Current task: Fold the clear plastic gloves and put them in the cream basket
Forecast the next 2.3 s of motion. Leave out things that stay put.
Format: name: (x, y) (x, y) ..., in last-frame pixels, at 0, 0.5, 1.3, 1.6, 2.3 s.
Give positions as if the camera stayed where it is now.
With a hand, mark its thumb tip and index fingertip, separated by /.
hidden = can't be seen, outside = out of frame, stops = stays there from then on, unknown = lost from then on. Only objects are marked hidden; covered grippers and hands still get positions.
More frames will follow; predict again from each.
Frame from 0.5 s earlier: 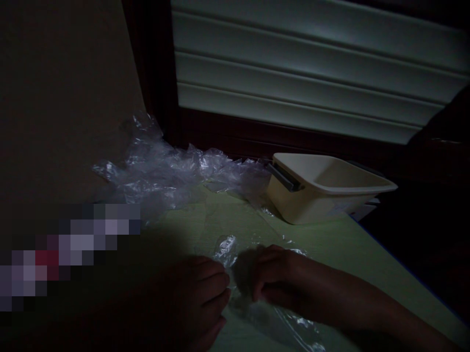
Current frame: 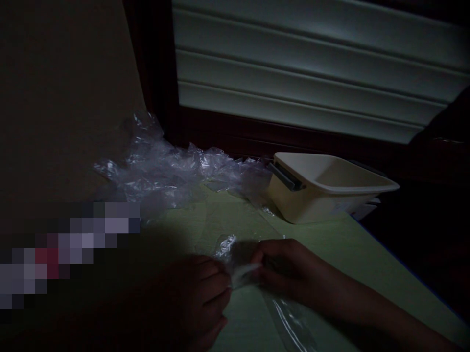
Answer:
clear plastic glove: (244, 269) (243, 266) (238, 263) (235, 260) (233, 259)
right hand: (257, 273)/(256, 282) (258, 271)/(257, 275) (249, 271)/(242, 280) (246, 278)/(228, 260) (244, 311)/(228, 254)

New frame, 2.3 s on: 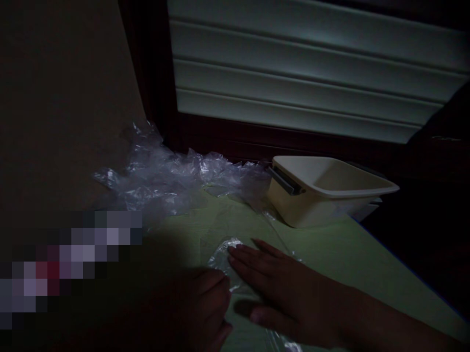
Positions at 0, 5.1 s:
clear plastic glove: (235, 266) (260, 265)
right hand: (247, 321)/(230, 261) (305, 262)/(292, 266)

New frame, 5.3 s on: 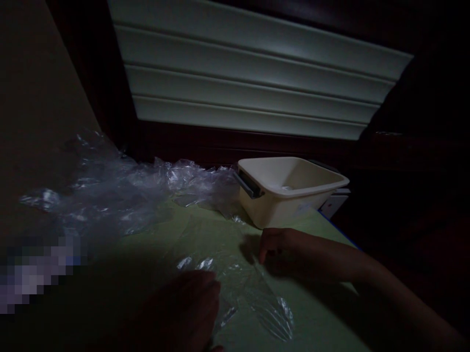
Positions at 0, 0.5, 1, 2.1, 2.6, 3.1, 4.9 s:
clear plastic glove: (228, 276) (223, 272) (219, 272) (222, 273) (215, 277) (216, 287) (217, 290)
left hand: (223, 324)/(221, 302) (224, 332)/(218, 317) (224, 327)/(223, 323) (202, 311)/(215, 298) (191, 280)/(182, 297) (185, 284)/(190, 282) (183, 251)/(185, 248)
right hand: (277, 267)/(259, 271) (260, 271)/(256, 277) (246, 262)/(247, 260) (251, 257)/(246, 262) (248, 280)/(232, 286) (257, 277)/(225, 274) (243, 239)/(239, 222)

